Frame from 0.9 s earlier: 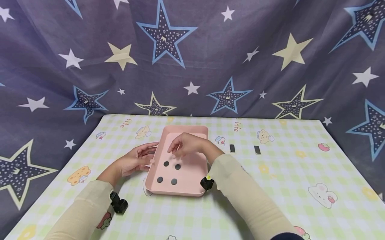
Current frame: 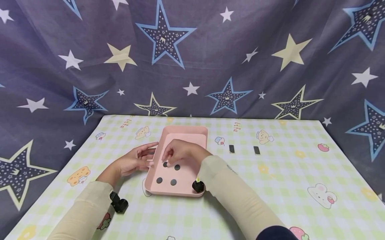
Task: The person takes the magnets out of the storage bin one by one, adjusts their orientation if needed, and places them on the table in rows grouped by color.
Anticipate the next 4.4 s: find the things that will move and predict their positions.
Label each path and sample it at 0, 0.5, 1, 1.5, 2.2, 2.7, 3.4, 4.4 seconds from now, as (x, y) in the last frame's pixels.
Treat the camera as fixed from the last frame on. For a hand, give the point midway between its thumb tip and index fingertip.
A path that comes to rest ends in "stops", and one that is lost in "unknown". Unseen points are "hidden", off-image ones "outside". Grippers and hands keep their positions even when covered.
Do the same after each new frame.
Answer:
round dark gray magnet: (165, 165) (165, 164) (164, 161) (164, 153) (172, 150) (180, 151) (195, 154) (214, 155)
right hand: (162, 162) (162, 164) (161, 161) (162, 152) (168, 150) (176, 152) (190, 154) (209, 155)

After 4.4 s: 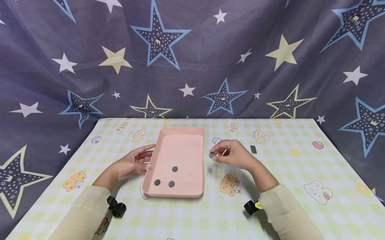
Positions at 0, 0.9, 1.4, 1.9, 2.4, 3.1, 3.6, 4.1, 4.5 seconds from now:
round dark gray magnet: (212, 155) (216, 158) (218, 161) stops
right hand: (207, 156) (211, 159) (214, 162) (213, 162) (212, 158) (208, 154) (201, 153) (193, 151) (186, 148)

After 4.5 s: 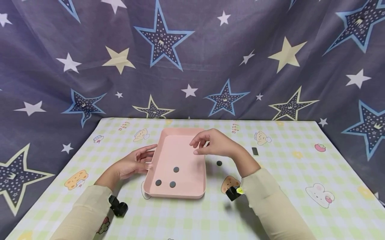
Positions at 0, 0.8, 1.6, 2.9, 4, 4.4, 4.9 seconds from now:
right hand: (188, 149) (177, 144) (170, 149) (172, 168) stops

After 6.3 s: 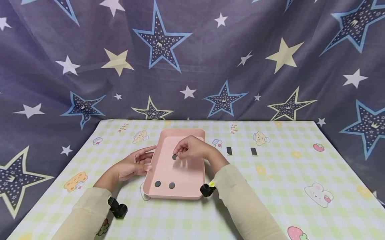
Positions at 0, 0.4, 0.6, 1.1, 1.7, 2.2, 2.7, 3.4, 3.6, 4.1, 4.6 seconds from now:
round dark gray magnet: (174, 157) (179, 155) (180, 155) (186, 156) (194, 153) (200, 151) (209, 151) (222, 153) (225, 153) (231, 157) (234, 163)
right hand: (172, 156) (176, 155) (178, 155) (182, 156) (190, 153) (197, 151) (206, 151) (218, 153) (221, 154) (227, 157) (230, 163)

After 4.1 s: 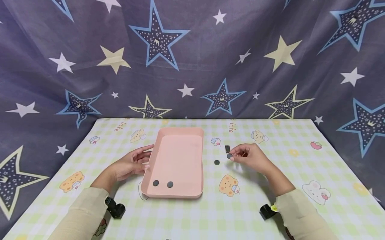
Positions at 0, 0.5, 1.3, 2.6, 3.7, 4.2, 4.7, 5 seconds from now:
round dark gray magnet: (229, 156) (232, 161) stops
right hand: (225, 156) (228, 161) (228, 163) (225, 156) (204, 154) (195, 158) (185, 157) (180, 158)

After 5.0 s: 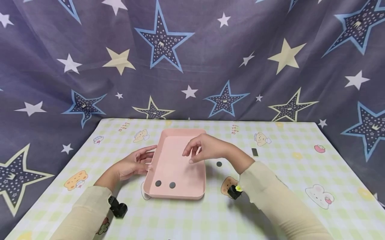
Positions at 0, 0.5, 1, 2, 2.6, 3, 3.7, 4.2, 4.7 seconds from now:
right hand: (183, 159) (176, 162) (168, 164) (160, 171) (157, 176) (156, 179) (160, 178) stops

